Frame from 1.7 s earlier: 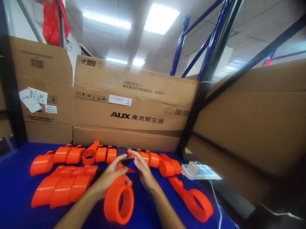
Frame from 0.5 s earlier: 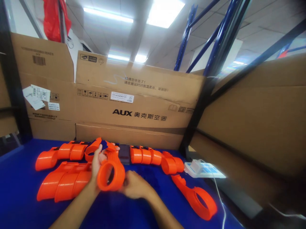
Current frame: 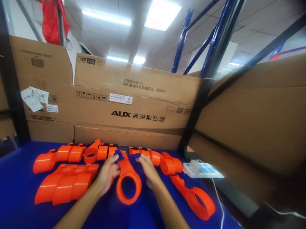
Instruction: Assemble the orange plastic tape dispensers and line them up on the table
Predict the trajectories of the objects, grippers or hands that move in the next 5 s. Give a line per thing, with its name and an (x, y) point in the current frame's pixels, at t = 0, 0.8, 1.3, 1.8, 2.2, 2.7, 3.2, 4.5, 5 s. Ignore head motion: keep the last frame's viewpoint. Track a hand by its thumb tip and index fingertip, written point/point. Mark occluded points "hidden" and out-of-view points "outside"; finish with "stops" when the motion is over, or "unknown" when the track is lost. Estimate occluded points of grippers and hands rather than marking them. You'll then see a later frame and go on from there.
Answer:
orange tape dispenser: (128, 181) (132, 177) (132, 174) (129, 171) (120, 160) (119, 161) (129, 162) (55, 129) (40, 151)
blue plastic side cover: (135, 157) (133, 158) (131, 157) (133, 158) (130, 163) (130, 165) (137, 157) hidden hidden
left hand: (119, 155)/(124, 153) (123, 157)/(122, 153) (123, 156)/(122, 151) (120, 157)/(119, 146) (123, 160)/(120, 148) (123, 160)/(119, 151) (125, 162)/(123, 147) (51, 125)/(41, 124) (50, 144)/(40, 149)
right hand: (136, 157)/(135, 159) (134, 156)/(135, 154) (132, 159)/(132, 155) (130, 162)/(131, 150) (125, 171)/(129, 151) (124, 172)/(129, 151) (134, 161)/(135, 149) (145, 153)/(134, 156) (146, 153)/(136, 156)

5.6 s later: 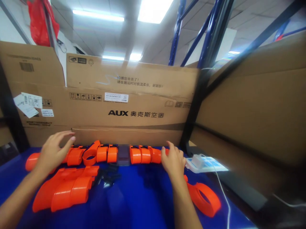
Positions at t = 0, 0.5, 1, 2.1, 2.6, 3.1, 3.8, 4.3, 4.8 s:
orange tape dispenser: (168, 155) (170, 158) (169, 154) (106, 157) (106, 157) (108, 158) (110, 161) (112, 164) (110, 162)
left hand: (74, 139)/(74, 134) (131, 156)/(133, 155) (119, 151)/(122, 150) (103, 146)/(108, 148) (105, 146)/(109, 149) (107, 147)/(109, 150) (109, 148)/(112, 150) (114, 150)/(116, 154) (111, 148)/(114, 152)
right hand: (163, 148)/(166, 142) (166, 156)/(167, 149) (165, 147)/(168, 147) (121, 182)/(115, 182) (113, 184)/(109, 180) (124, 178)/(121, 180) (128, 180)/(126, 178) (131, 176)/(129, 176) (134, 179)/(129, 178)

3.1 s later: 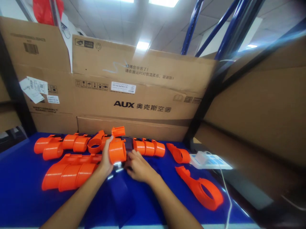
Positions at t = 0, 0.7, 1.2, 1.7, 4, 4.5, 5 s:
orange tape dispenser: (117, 147) (120, 150) (123, 153) (120, 151) (124, 164) (128, 167) (127, 168)
small metal blade: hidden hidden hidden hidden (140, 145) (145, 140) (142, 142)
left hand: (113, 137)/(115, 140) (115, 138)/(118, 141) (120, 141)/(122, 144) (117, 139)/(119, 143) (125, 143)/(126, 152) (128, 145)/(129, 152) (128, 145)/(128, 149)
right hand: (128, 168)/(125, 169) (132, 170)/(130, 168) (135, 167)/(133, 167) (137, 170)/(133, 168) (143, 147)/(140, 143) (148, 143)/(146, 137) (146, 144)/(143, 139)

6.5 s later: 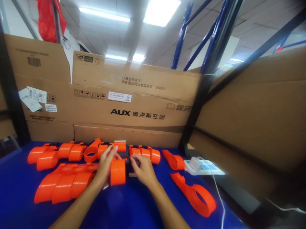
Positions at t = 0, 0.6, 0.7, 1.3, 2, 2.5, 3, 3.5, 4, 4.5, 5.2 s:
orange tape dispenser: (118, 167) (121, 169) (124, 171) (127, 179) (122, 175) (121, 176) (122, 179) (124, 180) (125, 181) (126, 181) (126, 188)
black plastic clip: (131, 162) (133, 153) (137, 147) (130, 152) (125, 149) (124, 149) (124, 150) (125, 152) (126, 152) (128, 153) hidden
blue plastic side cover: hidden hidden hidden hidden hidden (140, 170) (137, 155) (135, 156) (133, 158) (132, 159) (132, 160)
left hand: (117, 147)/(119, 149) (119, 149)/(118, 150) (122, 151)/(121, 149) (129, 158)/(128, 152) (123, 156)/(122, 156) (123, 155)/(121, 155) (126, 155)/(125, 152) (128, 156)/(126, 153) (129, 157)/(127, 153) (130, 158)/(129, 153) (135, 166)/(135, 153)
right hand: (131, 159)/(129, 157) (136, 157)/(135, 150) (140, 152)/(140, 144) (136, 156)/(132, 150) (145, 168)/(146, 169) (142, 174)/(143, 169) (136, 157)/(136, 161) (136, 158)/(134, 154) (134, 161)/(136, 164) (134, 161)/(135, 165) (136, 156)/(135, 151)

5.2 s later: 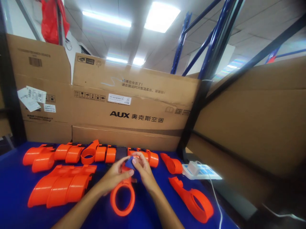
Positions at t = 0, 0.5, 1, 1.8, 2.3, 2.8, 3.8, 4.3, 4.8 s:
orange tape dispenser: (123, 192) (115, 181) (114, 179) (131, 170) (131, 169) (132, 170) (120, 161) (131, 180) (127, 156)
black plastic clip: hidden hidden hidden hidden hidden hidden hidden (123, 155) (113, 142)
blue plastic side cover: (130, 163) (116, 153) (109, 151) (123, 156) (123, 157) (123, 157) hidden hidden hidden
blue plastic side cover: hidden hidden hidden (134, 156) (133, 157) (134, 158) (131, 167) (132, 161) (121, 149)
left hand: (133, 169)/(133, 156) (117, 149)/(124, 149) (109, 146)/(121, 147) (124, 157)/(122, 146) (125, 159)/(123, 147) (125, 159)/(124, 147) (125, 160)/(120, 153) (124, 162)/(126, 155) (112, 147)/(117, 149)
right hand: (134, 159)/(133, 154) (130, 161)/(129, 169) (124, 177)/(128, 181) (136, 157)/(134, 151) (132, 160)/(132, 151) (132, 161)/(132, 152) (127, 172)/(129, 154) (136, 159)/(131, 171) (132, 167)/(135, 155)

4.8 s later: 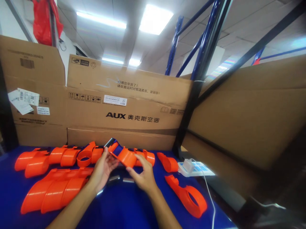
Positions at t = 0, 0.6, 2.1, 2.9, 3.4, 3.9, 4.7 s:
orange tape dispenser: (123, 156) (162, 154) (161, 162) stops
orange tape dispenser: (169, 163) hidden (171, 162) (120, 161) (110, 170) (114, 175) (112, 177)
small metal blade: (128, 180) (128, 180) (128, 180) (128, 180) (128, 180) (131, 159) hidden
left hand: (108, 148)/(113, 150) (111, 151)/(119, 151) (113, 153)/(119, 153) (114, 152)/(115, 150) (109, 151)/(115, 159) (117, 155)/(116, 158) (116, 155)/(115, 159)
right hand: (128, 167)/(131, 155) (163, 150)/(167, 152) (169, 159)/(173, 156) (125, 174)/(127, 159) (130, 182)/(129, 177) (131, 161)/(130, 164) (130, 171)/(128, 172)

